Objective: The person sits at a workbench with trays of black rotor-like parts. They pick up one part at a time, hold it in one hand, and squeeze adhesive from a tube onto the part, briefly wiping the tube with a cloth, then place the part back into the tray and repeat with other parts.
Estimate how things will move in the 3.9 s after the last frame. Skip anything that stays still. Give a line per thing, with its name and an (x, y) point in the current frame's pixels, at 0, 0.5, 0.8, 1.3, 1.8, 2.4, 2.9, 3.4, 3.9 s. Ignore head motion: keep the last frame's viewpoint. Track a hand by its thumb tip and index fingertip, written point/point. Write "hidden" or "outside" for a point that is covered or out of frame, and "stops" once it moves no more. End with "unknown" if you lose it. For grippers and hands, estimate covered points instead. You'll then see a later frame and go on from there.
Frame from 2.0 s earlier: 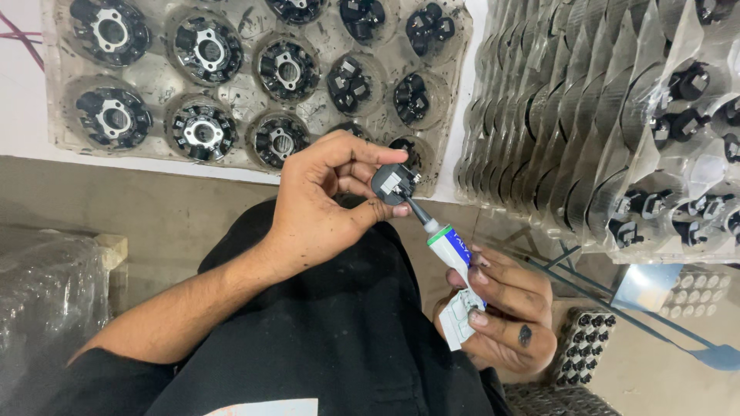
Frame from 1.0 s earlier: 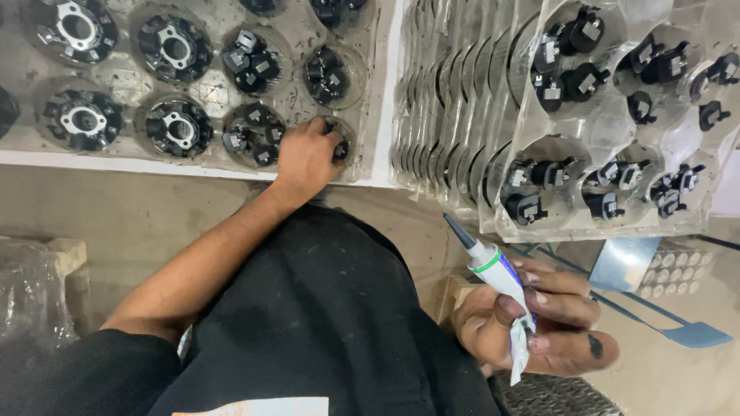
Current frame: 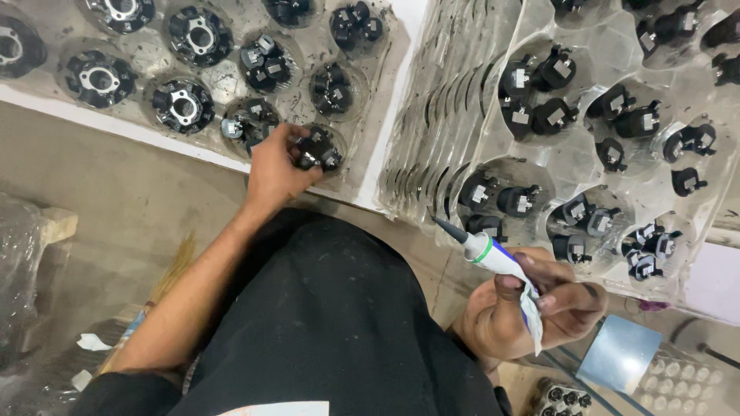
white and blue adhesive tube: (498, 262) (487, 257) (466, 264) (462, 267) (466, 265) (503, 258) (476, 254) (474, 262) (469, 265)
small black coil: (306, 151) (379, 170) (396, 191) (399, 200) (397, 196) (413, 204) (413, 209) (411, 218) (404, 222)
left hand: (314, 170)/(302, 140) (389, 197)/(387, 140) (401, 213)/(408, 160) (395, 220)/(415, 171) (394, 215)/(409, 171) (402, 219)/(421, 178) (398, 217)/(423, 190) (398, 226)/(427, 201) (390, 222)/(427, 207)
right hand: (520, 266)/(554, 295) (485, 277)/(520, 294) (460, 287)/(505, 305) (447, 316)/(492, 314) (453, 312)/(499, 315) (507, 282)/(589, 304) (470, 276)/(521, 291) (456, 297)/(496, 313) (463, 296)/(501, 310)

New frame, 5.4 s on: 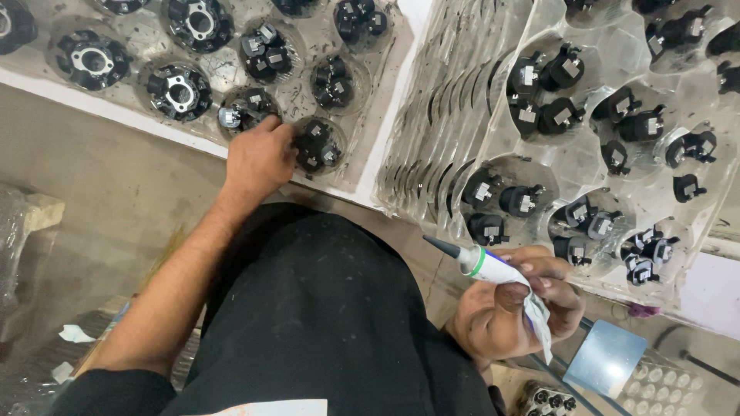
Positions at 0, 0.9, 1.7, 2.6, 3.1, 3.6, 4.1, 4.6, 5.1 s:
white and blue adhesive tube: (495, 270) (475, 284) (288, 199) (201, 174) (202, 168) (208, 174) (185, 158) (262, 167) (217, 175)
small black coil: hidden (305, 133) (176, 100) (139, 75) (145, 81) (151, 81) (168, 96) (183, 111) (175, 116)
left hand: (295, 153)/(298, 135) (303, 149)/(304, 125) (220, 132)/(200, 80) (142, 108)/(144, 30) (142, 113)/(153, 42) (147, 113)/(163, 42) (165, 127)/(189, 66) (156, 123)/(213, 89) (124, 108)/(225, 112)
right hand: (517, 283)/(540, 282) (484, 307)/(505, 304) (281, 216)/(324, 261) (191, 200)/(205, 239) (183, 218)/(196, 231) (198, 220)/(195, 240) (170, 210)/(186, 223) (243, 173)/(311, 198) (193, 197)/(230, 215)

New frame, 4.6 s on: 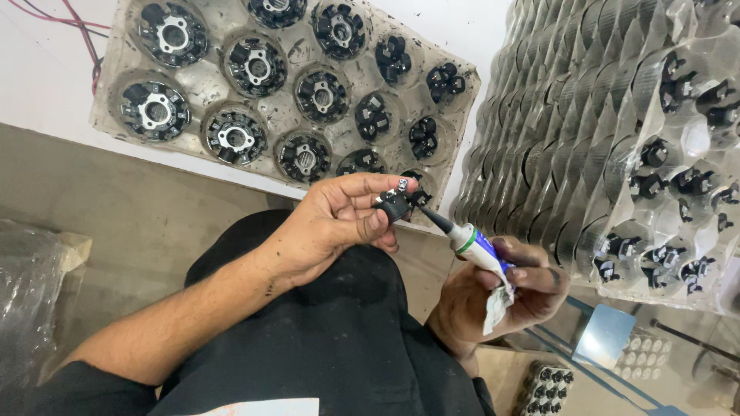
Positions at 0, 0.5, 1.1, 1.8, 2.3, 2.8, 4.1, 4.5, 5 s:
white and blue adhesive tube: (479, 252) (449, 261) (446, 260) (466, 242) (547, 285) (572, 305) (585, 287) (570, 307) (560, 307)
small black coil: (392, 205) (396, 212) (396, 211) (399, 193) (390, 192) (383, 191) hidden hidden hidden
small black coil: hidden hidden hidden hidden hidden hidden (459, 166) (514, 223) (518, 243)
left hand: (383, 219)/(405, 183) (379, 216)/(417, 200) (379, 212)/(417, 202) (387, 196)/(409, 182) (388, 206)/(388, 181) (385, 209)/(378, 190) (464, 185)/(475, 152) (502, 242)/(523, 202) (505, 261)/(530, 224)
right hand: (482, 262)/(517, 272) (431, 278)/(472, 292) (428, 300)/(463, 297) (463, 258)/(498, 281) (563, 303)/(568, 328) (589, 330)/(589, 341) (592, 306)/(603, 321) (566, 317)/(598, 339) (548, 330)/(591, 343)

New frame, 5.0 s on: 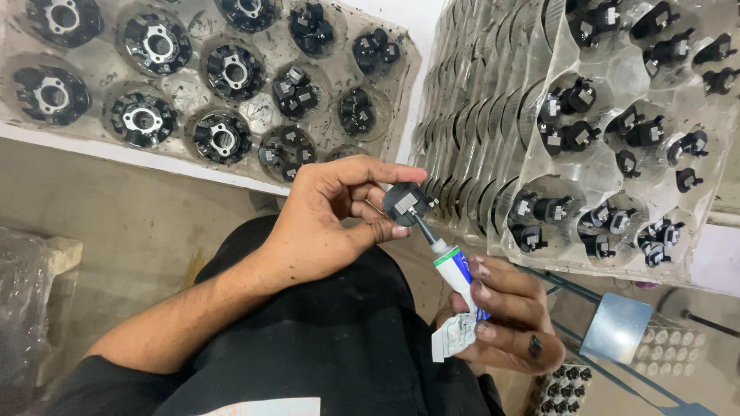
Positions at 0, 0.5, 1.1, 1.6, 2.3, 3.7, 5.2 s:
white and blue adhesive tube: (458, 275) (462, 277) (460, 272) (492, 257) (452, 260) (464, 307) outside
small black coil: (406, 203) (406, 207) (403, 201) (408, 208) (405, 207) (356, 155) hidden
left hand: (394, 225)/(417, 180) (399, 236)/(422, 183) (397, 230)/(417, 180) (396, 217)/(423, 189) (391, 208)/(425, 199) (342, 163)/(363, 154) (465, 335)/(470, 325)
right hand: (443, 302)/(490, 315) (448, 309)/(491, 325) (449, 302)/(492, 319) (513, 287)/(536, 292) (429, 313)/(468, 304) (467, 329)/(477, 356) outside

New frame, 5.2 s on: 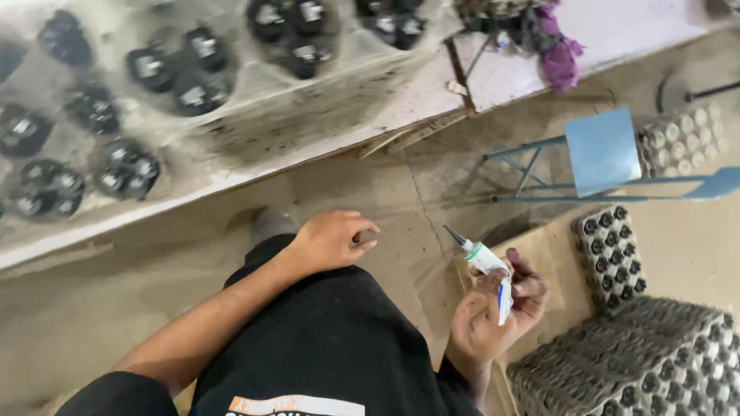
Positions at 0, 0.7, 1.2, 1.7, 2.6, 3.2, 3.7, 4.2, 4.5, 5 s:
white and blue adhesive tube: (489, 266) (589, 181) (656, 63) outside outside outside (712, 32) (713, 47) (710, 55) (701, 56)
left hand: (373, 246)/(375, 233) (525, 156)/(531, 146) (576, 102)/(573, 93) (626, 64)/(617, 56) (656, 16)/outside outside outside (620, 52)/(628, 42) (624, 46)/(629, 40) (640, 42)/(648, 34)
right hand: (501, 269)/(515, 283) (598, 182)/(596, 175) (663, 59)/(672, 68) outside outside outside (714, 30)/(728, 31) (712, 45)/(727, 47) (708, 53)/(723, 55) (699, 55)/(715, 56)

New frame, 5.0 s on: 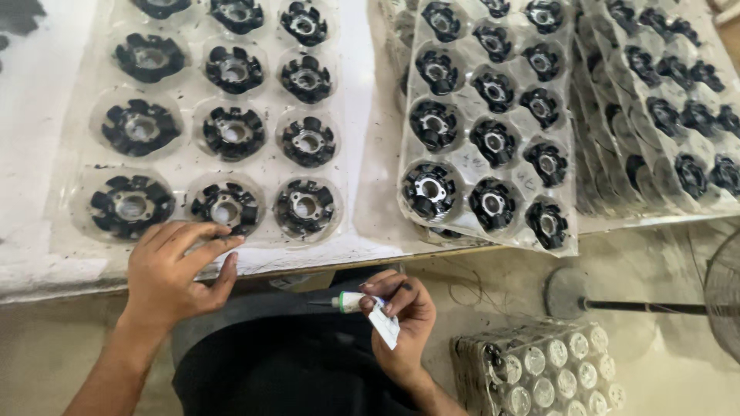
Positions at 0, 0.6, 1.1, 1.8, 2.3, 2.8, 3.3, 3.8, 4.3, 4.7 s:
white and blue adhesive tube: (365, 305) (366, 257) (375, 228) (369, 266) (365, 265) (362, 277) (372, 278) (379, 259) (382, 237) (353, 268)
clear plastic tray of stators: (220, 98) (177, 108) stops
black stator with metal hub: (132, 206) (136, 204) (131, 229) (244, 214) (242, 218) (257, 225) (261, 225) (258, 224) (259, 212) (266, 222)
left hand: (230, 253)/(236, 242) (147, 230)/(132, 214) (120, 243)/(120, 219) (250, 226)/(256, 188) (246, 228)/(259, 191) (272, 238)/(276, 201) (275, 237)/(278, 199) (218, 221)/(246, 184) (220, 207)/(249, 176) (227, 211)/(264, 186)
right hand: (364, 302)/(391, 312) (373, 256)/(399, 261) (381, 228)/(405, 229) (375, 268)/(414, 286) (372, 274)/(411, 290) (357, 290)/(399, 312) (374, 291)/(413, 312) (390, 266)/(432, 282) (393, 245)/(418, 241) (346, 289)/(378, 288)

